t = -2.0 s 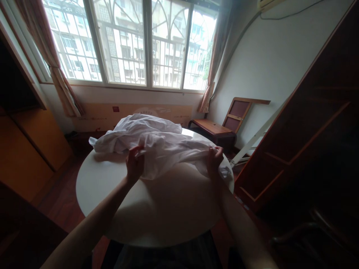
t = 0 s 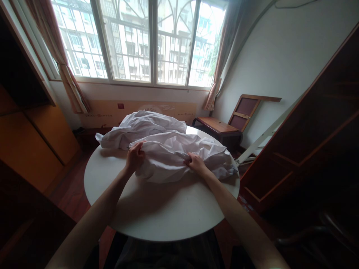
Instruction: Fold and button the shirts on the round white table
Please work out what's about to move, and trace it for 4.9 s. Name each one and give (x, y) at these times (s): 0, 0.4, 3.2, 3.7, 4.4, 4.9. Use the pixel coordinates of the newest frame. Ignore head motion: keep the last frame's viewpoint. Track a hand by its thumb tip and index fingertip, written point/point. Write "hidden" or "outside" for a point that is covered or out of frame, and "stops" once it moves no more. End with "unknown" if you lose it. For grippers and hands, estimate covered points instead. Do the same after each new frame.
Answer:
white button-up shirt: (177, 156) (177, 156) hidden (200, 202) (163, 188) (162, 188)
left hand: (141, 152)/(147, 142) (141, 152)/(147, 144) (169, 167)/(171, 156) (170, 181)/(173, 178) (120, 143)/(113, 138) (136, 150)/(139, 155)

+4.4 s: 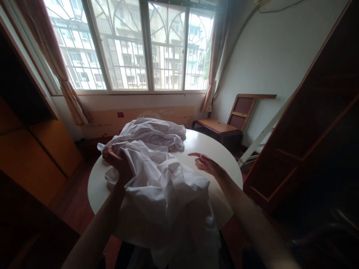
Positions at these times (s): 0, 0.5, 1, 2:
white button-up shirt: (165, 193) (164, 193) (162, 195) (163, 161)
left hand: (121, 151)/(114, 147) (137, 157)/(140, 161) (145, 159)/(143, 157) (120, 153)/(109, 145)
right hand: (198, 157)/(187, 157) (189, 183)/(188, 184) (196, 196)/(185, 189) (197, 153)/(200, 147)

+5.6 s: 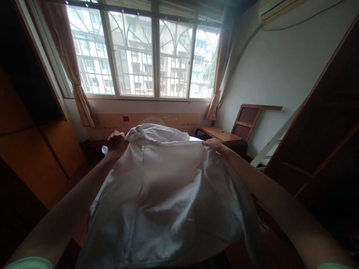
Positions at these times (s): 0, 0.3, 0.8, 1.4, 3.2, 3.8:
white button-up shirt: (168, 194) (172, 199) (174, 199) (172, 195) (184, 198) (184, 201)
left hand: (130, 136)/(124, 140) (161, 164)/(163, 151) (137, 161)/(146, 152) (100, 133)/(100, 135) (164, 164)/(166, 152) unknown
right hand: (201, 142)/(205, 148) (184, 163)/(191, 164) (177, 168)/(173, 154) (182, 140)/(181, 144) (190, 149)/(192, 143) (208, 163)/(208, 161)

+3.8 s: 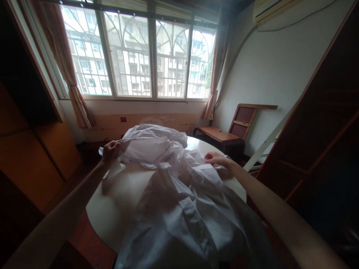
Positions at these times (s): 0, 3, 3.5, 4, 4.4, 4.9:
white button-up shirt: (182, 200) (179, 207) (178, 206) (180, 206) stops
right hand: (205, 162)/(206, 160) (179, 167)/(187, 169) (174, 163)/(176, 162) (180, 158)/(182, 162) (179, 157)/(181, 162) (179, 165)/(176, 162)

